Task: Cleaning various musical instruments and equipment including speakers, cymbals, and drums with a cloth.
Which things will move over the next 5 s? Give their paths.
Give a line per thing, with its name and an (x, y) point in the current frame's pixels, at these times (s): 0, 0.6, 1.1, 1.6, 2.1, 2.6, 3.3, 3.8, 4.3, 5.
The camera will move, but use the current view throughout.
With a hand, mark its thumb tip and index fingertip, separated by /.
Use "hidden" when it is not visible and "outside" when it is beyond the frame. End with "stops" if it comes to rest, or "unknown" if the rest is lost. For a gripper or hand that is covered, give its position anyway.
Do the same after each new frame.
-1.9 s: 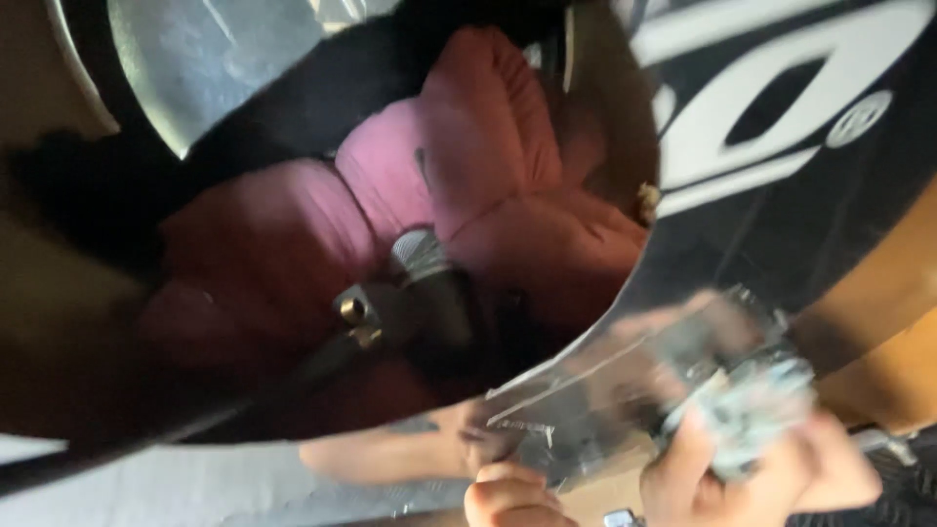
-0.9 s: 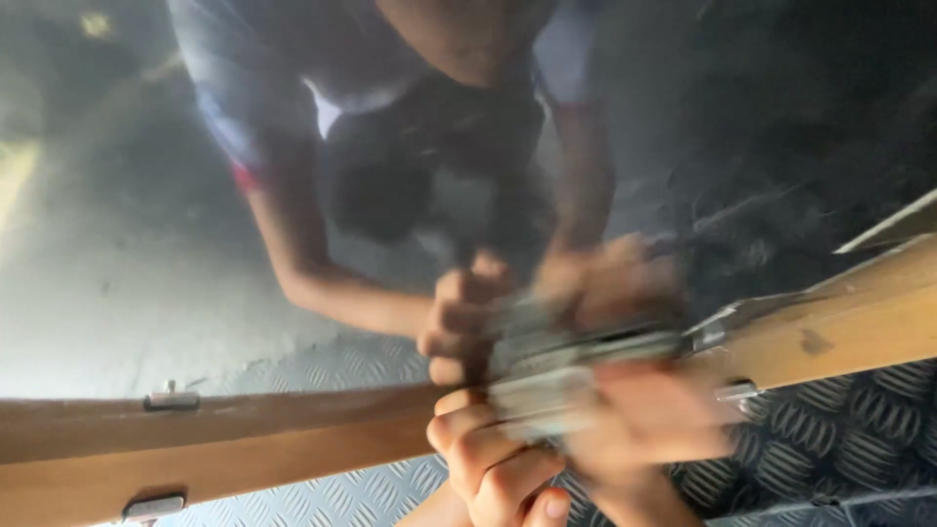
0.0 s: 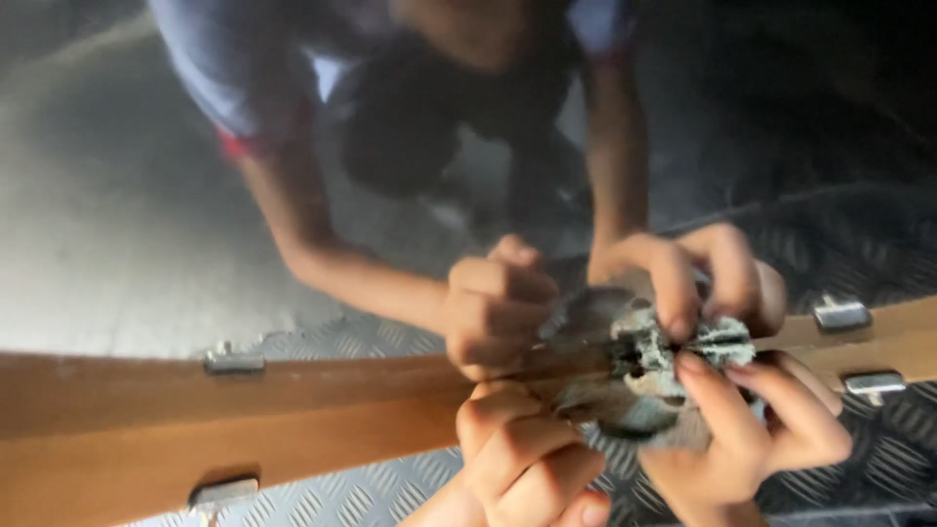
light blue-grey cleaning cloth: (666, 384) (545, 393) (691, 399) (428, 401) outside hidden hidden hidden hidden hidden
left hand: (615, 505)/(593, 457) (544, 505)/(520, 465) (567, 491)/(541, 467) (506, 507)/(468, 489) outside unknown
right hand: (675, 351)/(694, 357) (522, 404)/(524, 399) (683, 394)/(694, 374) (467, 458)/(453, 403) outside/(691, 476) unknown

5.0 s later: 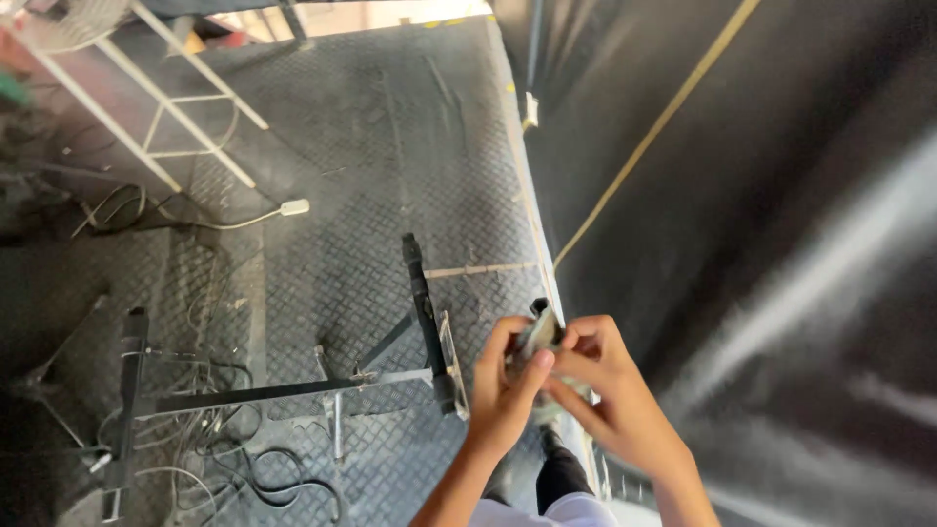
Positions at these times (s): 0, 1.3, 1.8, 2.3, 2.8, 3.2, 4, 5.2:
light blue-grey cleaning cloth: (548, 351) outside outside outside outside outside outside outside
left hand: (547, 352)/(541, 334) outside outside outside outside outside outside outside
right hand: (551, 387)/(548, 368) outside outside outside outside outside outside outside

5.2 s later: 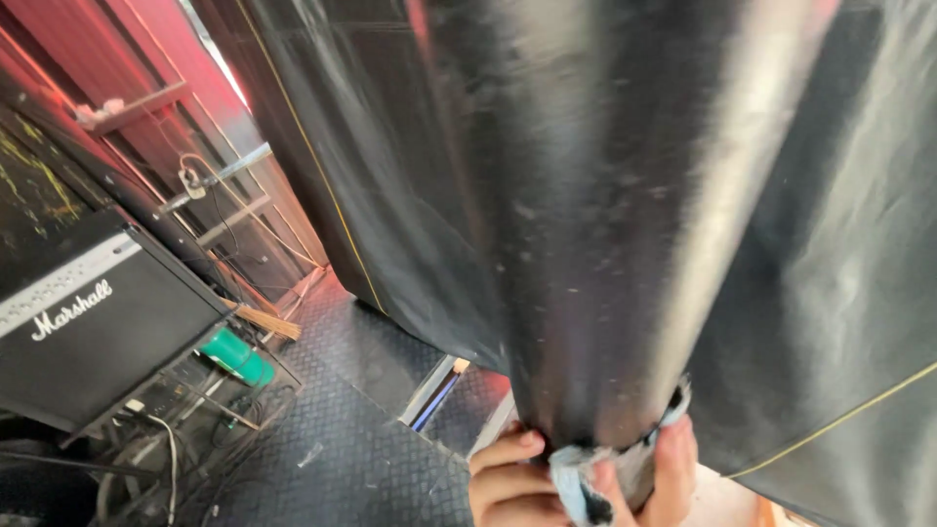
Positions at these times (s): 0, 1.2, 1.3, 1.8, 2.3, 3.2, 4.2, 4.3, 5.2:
light blue-grey cleaning cloth: (615, 471) (563, 330) (548, 334) (536, 453) (558, 482) (583, 514) outside outside (622, 515)
left hand: (581, 482)/(556, 496) (449, 459)/(467, 429) (442, 455)/(462, 427) (457, 458)/(478, 440) (470, 477)/(494, 468) outside outside outside outside
right hand: (658, 449)/(673, 428) (515, 457)/(512, 419) (536, 440)/(535, 402) (518, 497)/(529, 451) unknown

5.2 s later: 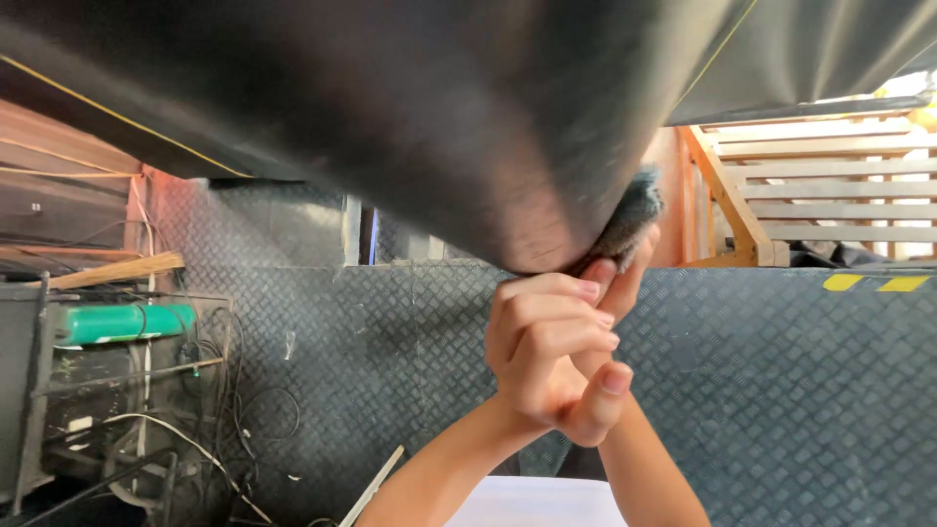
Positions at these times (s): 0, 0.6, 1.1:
light blue-grey cleaning cloth: (630, 217) (617, 155) (603, 205)
left hand: (626, 365)/(603, 335) (680, 341)/(660, 327) (699, 347)/(685, 335)
right hand: (633, 281)/(615, 324) (680, 323)/(637, 312) (644, 230)/(612, 201)

